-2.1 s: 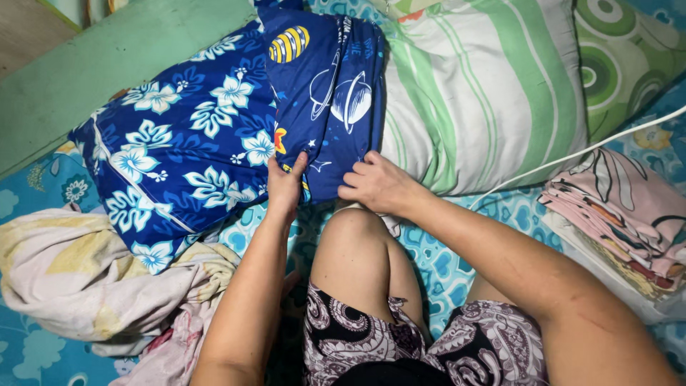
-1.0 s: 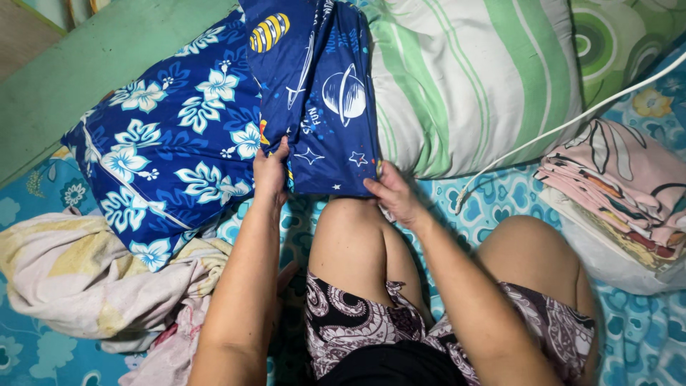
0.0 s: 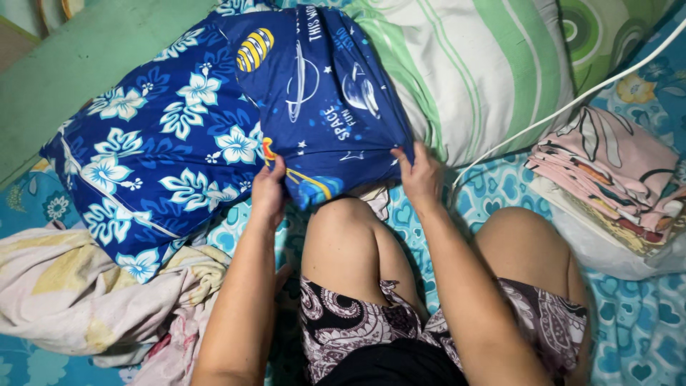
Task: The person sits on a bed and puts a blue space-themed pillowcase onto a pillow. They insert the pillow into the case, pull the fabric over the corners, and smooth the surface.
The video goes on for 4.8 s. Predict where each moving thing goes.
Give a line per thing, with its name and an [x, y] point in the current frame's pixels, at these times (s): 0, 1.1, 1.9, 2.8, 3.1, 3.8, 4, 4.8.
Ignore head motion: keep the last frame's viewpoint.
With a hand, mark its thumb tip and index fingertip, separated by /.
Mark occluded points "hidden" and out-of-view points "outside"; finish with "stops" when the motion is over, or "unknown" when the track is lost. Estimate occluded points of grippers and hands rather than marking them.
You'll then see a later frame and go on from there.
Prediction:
blue space-themed pillowcase: [319, 102] [338, 96] [311, 84] [309, 68] [317, 71] [336, 103] [331, 101] [350, 121]
green and white striped pillow: [466, 75] [466, 75] [466, 75] [475, 60] [470, 53] [473, 14] [470, 37] outside
left hand: [277, 158]/[288, 159] [295, 61]/[261, 67] [388, 118]/[378, 94] [423, 129]/[423, 122] [419, 141]/[416, 121] [359, 21]/outside [358, 22]/[347, 3] [457, 17]/outside
right hand: [396, 150]/[409, 149] [407, 147]/[419, 145] [409, 161]/[416, 152] [405, 163]/[405, 161] [397, 166]/[405, 154] [391, 14]/outside [371, 10]/outside [441, 45]/[431, 17]

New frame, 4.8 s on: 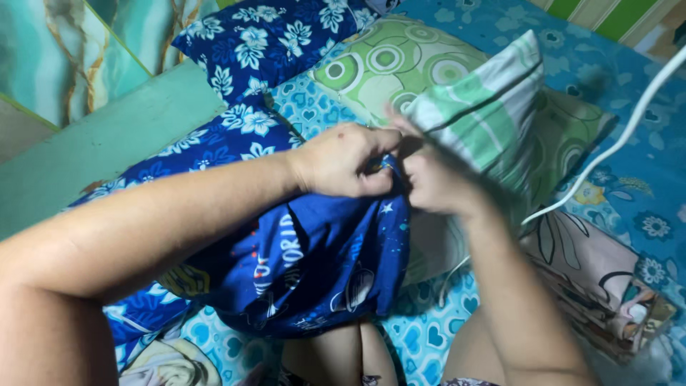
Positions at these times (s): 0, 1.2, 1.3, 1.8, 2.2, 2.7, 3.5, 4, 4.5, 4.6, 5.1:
blue space-themed pillowcase: [305, 257] [250, 298] [251, 299] [258, 316] [220, 299] [203, 262] [218, 249] [219, 242] [205, 254] [204, 242] [217, 275]
green and white striped pillow: [466, 139] [426, 157] [426, 158] [419, 183] [369, 184] [349, 201] [350, 214] [348, 211] [349, 219] [347, 214] [364, 207]
left hand: [388, 182]/[382, 162] [306, 160]/[315, 164] [299, 170]/[303, 180] [380, 148]/[365, 145] [274, 191]/[255, 163] [293, 320]/[263, 277] [216, 304]/[220, 246] [201, 285]/[211, 234] [179, 262]/[188, 221] [158, 256]/[166, 218] [233, 384]/[232, 333]
right hand: [386, 190]/[374, 172] [385, 187]/[362, 158] [384, 179]/[367, 158] [338, 170]/[337, 165] [329, 250]/[333, 235] [314, 297]/[316, 293] [312, 295]/[310, 282] [304, 292]/[308, 271] [269, 324]/[262, 291] [268, 313]/[271, 284] [334, 325]/[343, 313]

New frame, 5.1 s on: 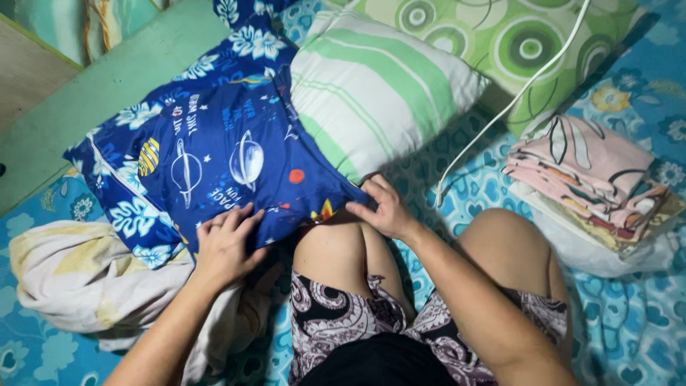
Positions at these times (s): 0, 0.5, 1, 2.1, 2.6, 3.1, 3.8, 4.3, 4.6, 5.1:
blue space-themed pillowcase: [241, 161] [249, 151] [312, 193] [305, 196] [314, 212] [302, 232] [333, 257] [333, 262] [350, 239] [369, 233]
green and white striped pillow: [375, 91] [396, 95] [407, 78] [408, 82] [408, 72] [393, 98] [447, 113] [475, 130] [488, 124] [495, 131]
left hand: [265, 251]/[260, 211] [358, 180]/[369, 155] [406, 143]/[400, 137] [396, 128]/[390, 107] [377, 163]/[382, 134] [351, 151]/[347, 134] [374, 180]/[370, 161] [479, 236]/[480, 218] [476, 205]/[481, 176] [492, 170]/[473, 148]
right hand: [350, 207]/[358, 197] [400, 178]/[394, 180] [417, 162]/[426, 162] [406, 162]/[399, 157] [402, 196]/[407, 197] [398, 236]/[415, 222] [458, 228]/[451, 214] [487, 234]/[485, 222] [516, 205]/[509, 206] [491, 203]/[513, 176]

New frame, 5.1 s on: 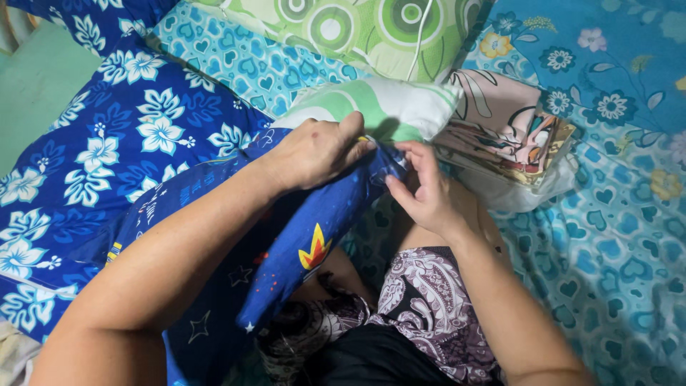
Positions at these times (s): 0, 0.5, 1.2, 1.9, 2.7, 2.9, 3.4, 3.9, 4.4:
blue space-themed pillowcase: [279, 241] [260, 230] [186, 222] [234, 270] [212, 129] [207, 100] [198, 37] [212, 52] [208, 71]
green and white striped pillow: [375, 109] [368, 85] [243, 64] [353, 146] [352, 52] [264, 11] [283, 143] [292, 144] [306, 139]
left hand: [372, 148]/[351, 132] [325, 115]/[307, 100] [124, 94]/[121, 109] [270, 156]/[269, 160] unknown
right hand: [388, 177]/[399, 148] [421, 141]/[434, 135] [285, 179]/[274, 169] [388, 138]/[368, 123] [383, 132]/[372, 91] [342, 87]/[343, 46] [340, 160]/[319, 141] [276, 220]/[226, 193] [273, 210]/[230, 186]

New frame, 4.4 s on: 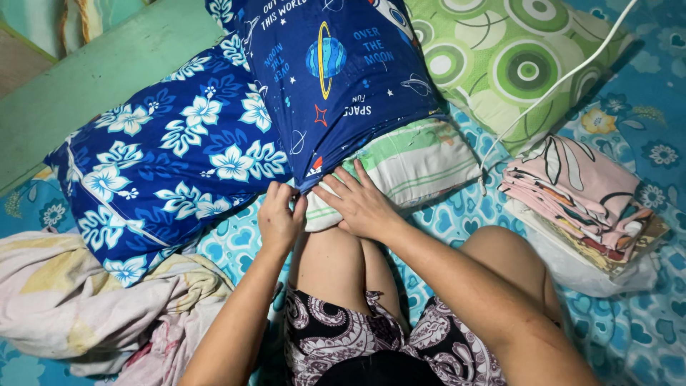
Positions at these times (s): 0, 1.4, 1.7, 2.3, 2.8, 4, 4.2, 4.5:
blue space-themed pillowcase: [332, 80] [347, 93] [343, 101] [346, 100] [352, 114] [355, 105] [367, 88] [351, 78]
green and white striped pillow: [397, 166] [385, 197] [374, 211] [379, 212] [380, 228] [368, 214] [376, 177] [341, 173]
left hand: [302, 196]/[295, 193] [309, 221]/[299, 201] [287, 221]/[273, 211] [320, 231]/[292, 203] [304, 251]/[294, 237] [264, 201]/[247, 198] [263, 175]/[245, 180] [234, 150]/[216, 163]
right hand: [341, 221]/[313, 187] [453, 146]/[454, 137] [444, 184]/[450, 180] [428, 197]/[425, 171] [439, 232]/[438, 200] [456, 205]/[466, 189] [470, 154]/[491, 152] [441, 198]/[462, 149]

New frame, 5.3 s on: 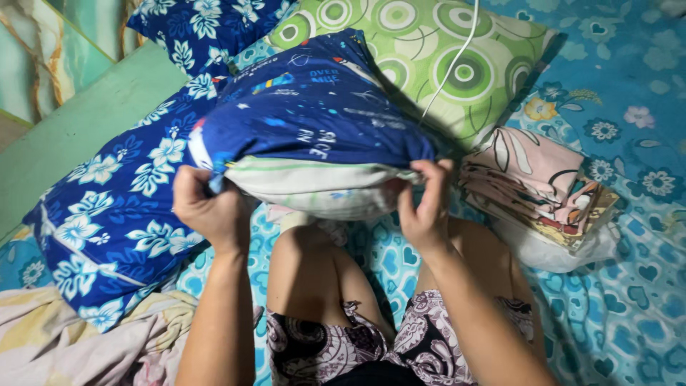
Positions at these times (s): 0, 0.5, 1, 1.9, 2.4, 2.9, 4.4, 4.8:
blue space-themed pillowcase: [311, 107] [332, 116] [297, 108] [325, 140] [329, 137] [313, 125] [282, 125] [316, 143]
green and white striped pillow: [316, 188] [353, 180] [299, 177] [330, 172] [332, 163] [344, 191] [135, 156] [191, 133]
left hand: [227, 175]/[217, 190] [289, 226]/[271, 212] [218, 167]/[200, 181] [316, 275]/[311, 257] [277, 214]/[261, 210] [278, 206]/[226, 192] [87, 132]/[73, 135] [237, 132]/[213, 139]
right hand: [407, 188]/[422, 167] [430, 139]/[442, 134] [369, 180]/[391, 155] [390, 190]/[389, 193] [404, 223]/[405, 226] [405, 174]/[416, 157] [422, 99]/[423, 105] [388, 127]/[416, 117]

